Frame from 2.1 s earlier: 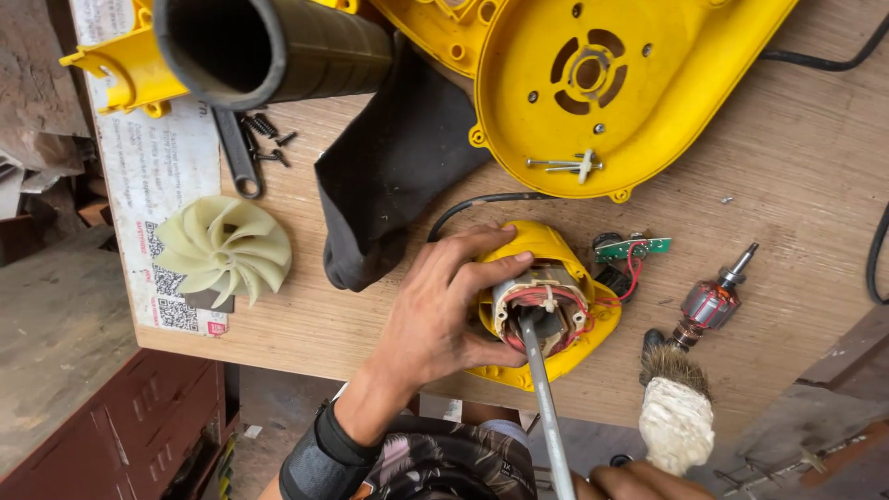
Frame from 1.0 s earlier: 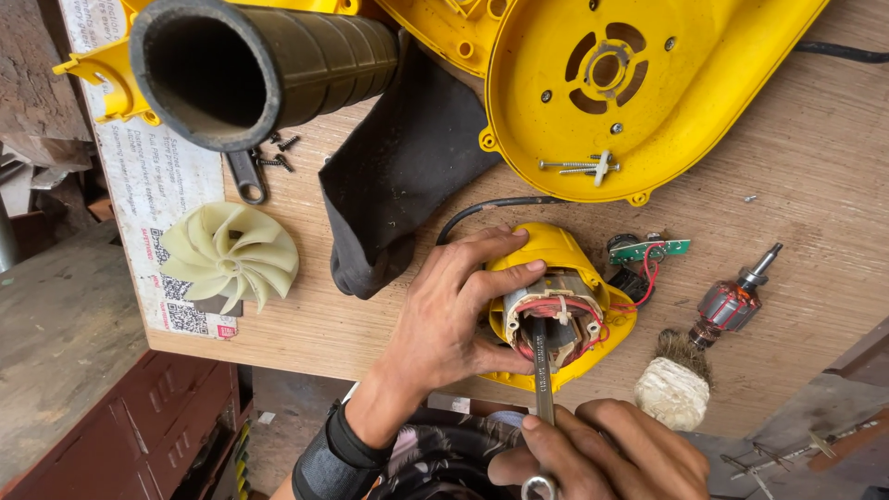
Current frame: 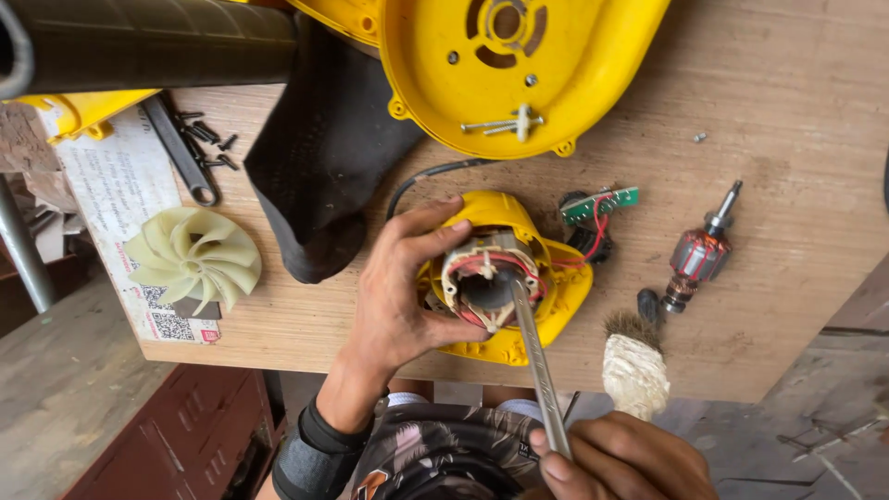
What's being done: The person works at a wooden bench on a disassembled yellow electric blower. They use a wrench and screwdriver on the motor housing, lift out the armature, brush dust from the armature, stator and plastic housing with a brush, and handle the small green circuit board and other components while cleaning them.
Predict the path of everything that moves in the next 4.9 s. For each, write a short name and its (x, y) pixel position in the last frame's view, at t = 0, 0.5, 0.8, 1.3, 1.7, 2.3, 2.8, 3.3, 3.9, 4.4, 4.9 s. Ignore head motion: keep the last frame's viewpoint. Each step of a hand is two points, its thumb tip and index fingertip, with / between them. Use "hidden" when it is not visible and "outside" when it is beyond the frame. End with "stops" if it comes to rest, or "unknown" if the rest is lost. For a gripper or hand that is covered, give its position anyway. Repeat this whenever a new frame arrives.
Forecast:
silver ring wrench: (540, 372) (550, 387) (551, 386) (541, 372) (529, 377) (659, 372) (778, 244) (686, 206) (723, 213) stops
white-handled brush: (635, 374) (599, 465) (594, 463) (592, 458) (605, 386) (724, 404) (758, 356) (715, 315) (735, 374) outside (819, 213)
motor armature with copper windings: (699, 256) (699, 256) (699, 256) (699, 256) (699, 256) (699, 256) (699, 256) (699, 256) (699, 256) (699, 256) (783, 192)
yellow motor housing with stator: (501, 281) (496, 287) (500, 286) (502, 281) (505, 282) (508, 261) (500, 261) (489, 272) (505, 268) (489, 290) (543, 380)
left hand: (500, 332)/(458, 228) (499, 325)/(450, 227) (501, 319)/(454, 225) (501, 319)/(460, 223) (501, 323)/(464, 225) (497, 300)/(433, 194) (496, 294)/(415, 206) (492, 304)/(418, 222) (498, 295)/(429, 220) (492, 308)/(424, 228) (494, 361)/(385, 268)
right hand: (526, 461)/(549, 434) (520, 386)/(555, 384) (537, 385)/(566, 390) (533, 378)/(567, 377) (504, 389)/(557, 383) (640, 472)/(654, 442) (794, 303)/(756, 305) (667, 267)/(694, 283) (704, 325)/(728, 303) (876, 433)/(883, 410) (742, 223)/(822, 197)

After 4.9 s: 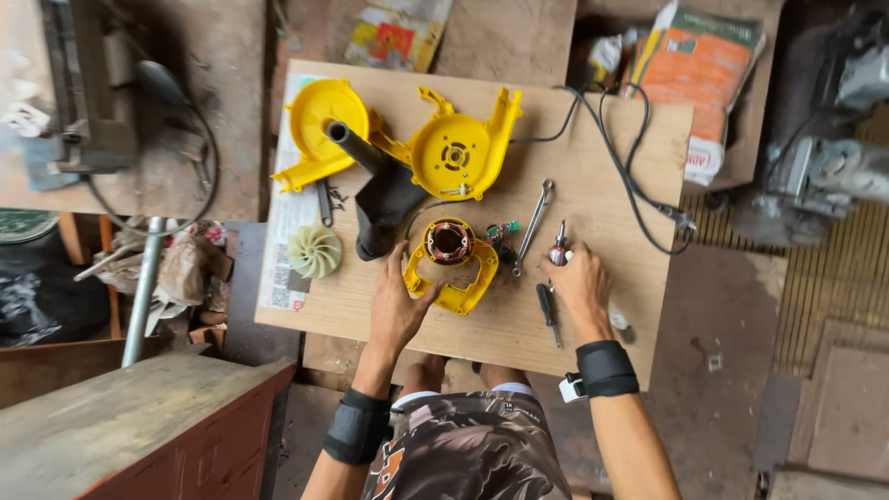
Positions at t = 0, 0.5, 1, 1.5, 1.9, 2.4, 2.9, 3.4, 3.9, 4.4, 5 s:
white-handled brush: (569, 256) (560, 284) (539, 310) (541, 348) (512, 298) (472, 334) (479, 315) (516, 335) (550, 372) (428, 387) (389, 374)
motor armature with copper windings: (560, 253) (532, 265) (455, 266) (416, 227) (397, 200) (392, 158) (391, 197) (427, 236) (430, 215) (415, 200) (399, 198)
yellow motor housing with stator: (451, 264) (425, 325) stops
left hand: (441, 283)/(405, 244) (502, 277)/(495, 246) (452, 276)/(452, 256) (373, 225)/(388, 203) (336, 167)/(367, 168) (315, 122)/(345, 122) (310, 167)/(348, 161) (424, 289)/(411, 212) (423, 267)/(433, 223) (401, 240)/(415, 196) (361, 214)/(402, 237)
right hand: (542, 260)/(573, 253) (519, 282)/(543, 257) (511, 304)/(511, 278) (636, 337)/(592, 306) (543, 263)/(543, 258) (467, 308)/(479, 303) (414, 273)/(437, 238) (459, 288)/(473, 256) (628, 382)/(626, 320) (382, 364)/(433, 336) (358, 328)/(356, 337)

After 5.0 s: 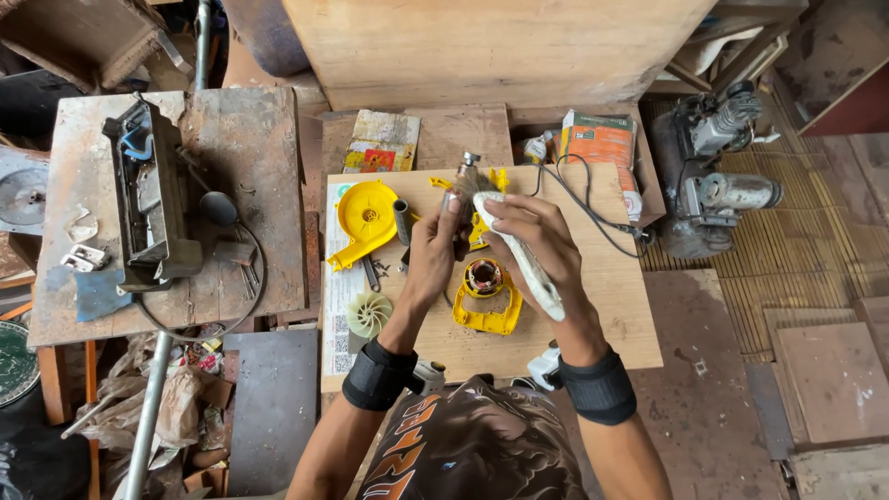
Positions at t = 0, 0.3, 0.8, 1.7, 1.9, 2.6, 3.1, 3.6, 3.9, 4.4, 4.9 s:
white-handled brush: (515, 247) (550, 250) (560, 235) (519, 240) (517, 241) (551, 241) (568, 251) (588, 246) (597, 254) (604, 269) (615, 280)
motor armature with copper windings: (460, 206) (457, 209) (457, 211) (453, 220) (451, 225) (459, 224) (460, 220) (488, 233) (497, 240) (506, 237) (510, 241)
left hand: (452, 204)/(470, 224) (450, 209)/(464, 227) (445, 210)/(462, 228) (444, 221)/(459, 239) (447, 225)/(462, 241) (436, 215)/(477, 242) (443, 218)/(465, 246) (496, 260)/(483, 216) (493, 268)/(483, 216) (484, 258)/(496, 209) (505, 271)/(497, 215)
right hand: (488, 235)/(502, 220) (512, 236)/(538, 219) (519, 226)/(551, 212) (484, 230)/(510, 215) (481, 236)/(512, 221) (511, 232)/(542, 215) (522, 236)/(562, 219) (541, 239)/(556, 198) (536, 246)/(552, 217) (537, 255)/(560, 232) (546, 255)/(568, 239)

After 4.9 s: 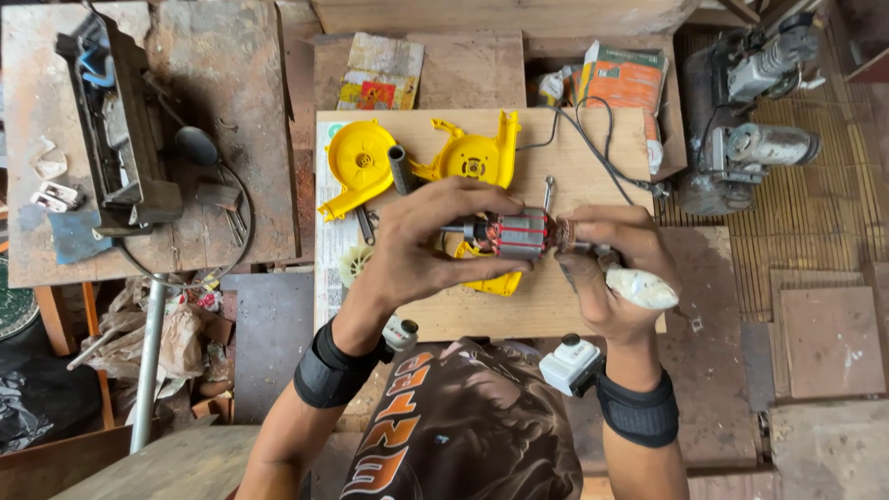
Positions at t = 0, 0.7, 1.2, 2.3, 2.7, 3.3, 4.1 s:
white-handled brush: (640, 287) (677, 292) (676, 295) (640, 324) (737, 283) (751, 245) (659, 247)
motor armature with copper windings: (522, 232) (555, 244) (564, 257) (533, 249) (510, 225) (558, 235) (524, 235)
left hand: (513, 267)/(509, 203) (530, 271)/(538, 196) (560, 297)/(536, 206) (517, 286)/(519, 206) (506, 263)/(507, 197) (549, 269)/(555, 210) (543, 259)/(526, 222)
right hand: (562, 250)/(590, 232) (593, 269)/(630, 243) (599, 273)/(636, 247) (574, 280)/(610, 266) (718, 276)/(697, 231) (700, 256)/(733, 217) (619, 246)/(644, 235)

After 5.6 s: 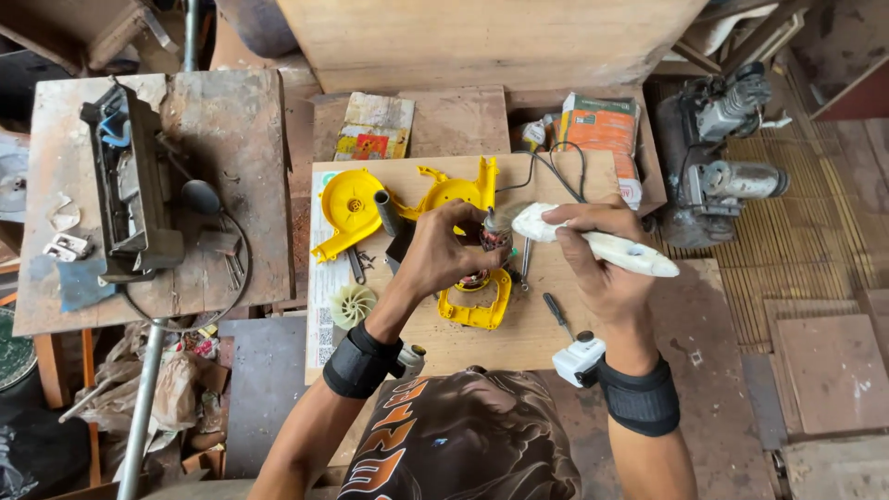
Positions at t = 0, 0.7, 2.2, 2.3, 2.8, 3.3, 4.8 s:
white-handled brush: (586, 240) (583, 231) (605, 260) (593, 248) (606, 240) (607, 249) (508, 243)
motor armature with copper windings: (495, 236) (498, 237) (475, 214) (489, 219) (474, 248) stops
left hand: (499, 257)/(486, 227) (501, 255)/(489, 233) (489, 215)/(463, 224) (499, 222)/(473, 221) (475, 255)/(472, 231) (471, 264)/(477, 242) (464, 267)/(480, 241)
right hand: (556, 229)/(571, 218) (546, 221)/(565, 214) (585, 253)/(596, 243) (573, 238)/(583, 229) (582, 233)/(595, 231) (584, 238)/(593, 238) (507, 248)/(503, 233)

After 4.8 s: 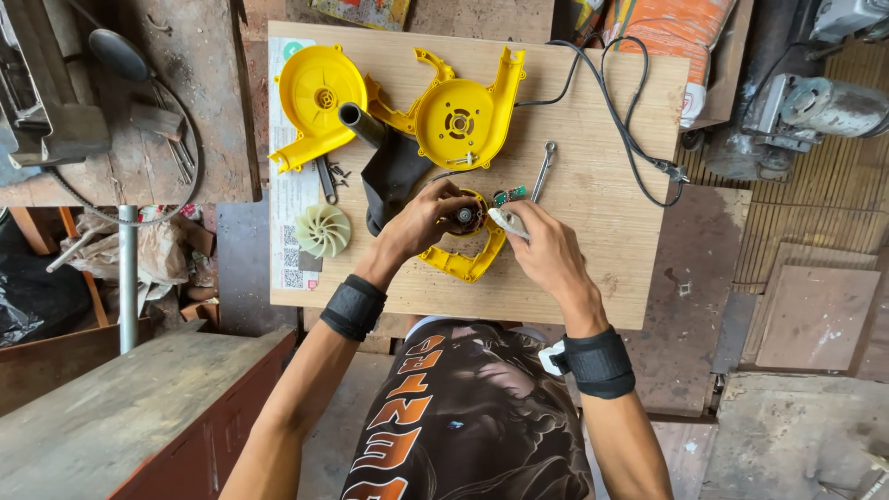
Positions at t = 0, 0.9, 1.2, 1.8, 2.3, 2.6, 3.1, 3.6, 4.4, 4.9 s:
white-handled brush: (510, 224) (476, 224) (476, 221) (486, 227) (477, 222) (477, 216) (475, 217) (476, 209) (477, 202) (486, 197)
yellow motor housing with stator: (464, 235) (459, 232) (461, 232) (465, 233) (468, 231) (465, 229) (468, 230) (471, 230) (482, 224) (481, 223)
left hand: (449, 227)/(476, 200) (452, 237)/(446, 186) (455, 238)/(447, 187) (460, 241)/(449, 189) (458, 235)/(449, 186) (459, 237)/(449, 187) (462, 237)/(454, 186) (469, 236)/(457, 186) (461, 223)/(459, 176) (461, 227)/(457, 177)
right hand: (507, 230)/(506, 207) (488, 224)/(464, 207) (480, 221)/(459, 206) (460, 228)/(466, 210) (458, 215)/(461, 207) (469, 215)/(465, 209) (474, 218)/(478, 207) (480, 215)/(485, 200) (487, 212)/(485, 192) (486, 208)/(499, 202)

